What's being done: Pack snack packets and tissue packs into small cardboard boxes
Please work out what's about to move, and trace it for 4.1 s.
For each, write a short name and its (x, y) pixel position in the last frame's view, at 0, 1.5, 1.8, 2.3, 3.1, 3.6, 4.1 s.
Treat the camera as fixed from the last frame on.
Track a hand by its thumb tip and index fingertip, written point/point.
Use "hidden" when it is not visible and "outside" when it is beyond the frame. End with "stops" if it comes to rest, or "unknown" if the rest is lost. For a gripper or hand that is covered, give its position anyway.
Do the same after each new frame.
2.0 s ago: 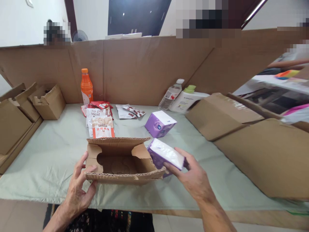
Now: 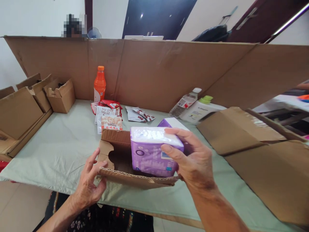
long cardboard box with taped flaps: (135, 164) (136, 165) (137, 168) (137, 169) (140, 171) stops
purple tissue pack: (154, 151) (141, 160) (137, 161) (129, 164) (130, 163) (127, 160) (127, 159)
left hand: (99, 176)/(107, 164) (99, 176)/(107, 163) (100, 178)/(107, 163) (100, 176)/(107, 164) (103, 176)/(108, 163) (104, 176)/(108, 161) (106, 175)/(108, 158)
right hand: (158, 143)/(164, 133) (143, 162)/(143, 147) (138, 163)/(137, 150) (135, 174)/(132, 161) (145, 172)/(141, 166) (136, 165)/(124, 151) (134, 164)/(124, 154)

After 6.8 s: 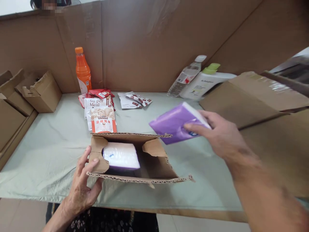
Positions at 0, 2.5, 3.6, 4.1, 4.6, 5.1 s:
long cardboard box with taped flaps: (135, 160) (137, 165) (135, 169) (136, 162) (136, 162) (140, 168)
purple tissue pack: (180, 124) (173, 152) (144, 161) (148, 166) (148, 166) (147, 163)
left hand: (95, 173)/(98, 159) (103, 181)/(91, 138) (102, 176)/(92, 138) (102, 185)/(90, 139) (111, 189)/(100, 144) (107, 190)/(108, 150)
right hand: (182, 124)/(186, 117) (181, 163)/(180, 130) (147, 171)/(136, 146) (181, 150)/(167, 146) (164, 165)/(146, 156) (150, 170)/(134, 156)

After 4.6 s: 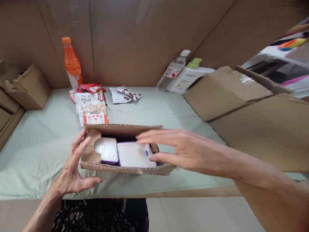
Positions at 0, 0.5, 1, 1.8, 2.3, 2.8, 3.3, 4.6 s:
long cardboard box with taped flaps: (126, 152) (129, 158) (127, 154) (116, 148) (177, 133) (211, 92) (189, 100) (189, 100)
purple tissue pack: (136, 155) (137, 154) (136, 145) hidden hidden hidden hidden hidden
small cardboard box with barcode: (28, 88) (28, 88) (28, 88) (28, 88) (28, 88) (28, 88) (28, 88) (33, 100)
left hand: (103, 181)/(91, 138) (99, 181)/(99, 144) (97, 162)/(95, 139) (89, 161)/(91, 143) (136, 131)/(145, 115) (188, 122)/(189, 105) (176, 148)/(175, 137) (25, 108)/(29, 110)
right hand: (151, 154)/(136, 147) (139, 160)/(126, 149) (156, 141)/(143, 134) (141, 173)/(131, 142) (189, 151)/(184, 128) (205, 98)/(215, 96) unknown

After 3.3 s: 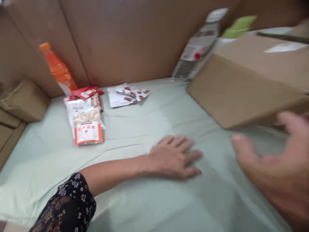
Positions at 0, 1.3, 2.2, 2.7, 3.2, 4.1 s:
small cardboard box with barcode: (27, 101) (19, 127) (39, 172) (90, 181) (85, 200) (86, 163)
orange and white nut packet: (88, 126) (88, 126) (88, 126) (88, 126) (89, 131) (142, 134)
left hand: (199, 171)/(197, 152) (11, 130)/(17, 130) (33, 196)/(40, 178) unknown

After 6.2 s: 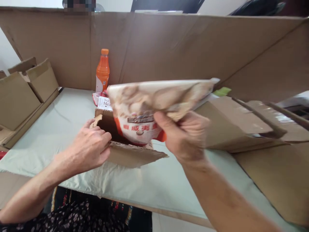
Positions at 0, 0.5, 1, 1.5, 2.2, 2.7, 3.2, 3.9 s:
orange and white nut packet: (152, 111) (133, 126) (128, 140) (125, 151) stops
white snack pouch: (113, 110) (113, 110) (113, 110) (113, 110) (111, 118) (115, 117) (200, 69) (114, 146)
left hand: (106, 143)/(103, 149) (105, 140)/(100, 144) (108, 146)/(105, 149) (102, 148)/(100, 158) (92, 148)/(97, 159) (95, 148)/(98, 158) (97, 148)/(97, 157) (94, 148)/(107, 141)
right hand: (152, 111)/(151, 122) (138, 123)/(148, 136) (117, 144)/(120, 153) (162, 98)/(154, 102) (114, 118)/(113, 109) (119, 119)/(122, 119) (165, 128)/(164, 126) (124, 147)/(124, 153)

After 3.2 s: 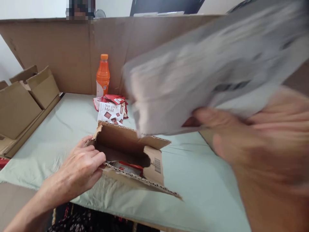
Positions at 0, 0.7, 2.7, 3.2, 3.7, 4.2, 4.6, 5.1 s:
white snack pouch: (208, 77) (116, 156) (122, 159) stops
white Super Meal pouch: (111, 113) (111, 113) (140, 110) (138, 148) (111, 155) (121, 154) stops
red snack packet with pale center: (113, 102) (113, 102) (113, 102) (113, 102) (113, 102) (113, 102) (113, 102) (109, 109)
left hand: (97, 161)/(98, 171) (94, 161)/(108, 153) (98, 163)/(98, 170) (100, 164)/(97, 167) (97, 164)/(98, 168) (94, 162)/(98, 168) (94, 166)/(102, 167) (95, 168)/(100, 165)
right hand: (171, 139)/(170, 136) (127, 157)/(127, 164) (138, 108)/(139, 111) (145, 148)/(141, 157) (117, 156)/(115, 162) (168, 119)/(161, 120) (127, 121)/(125, 117) (117, 113)/(118, 112)

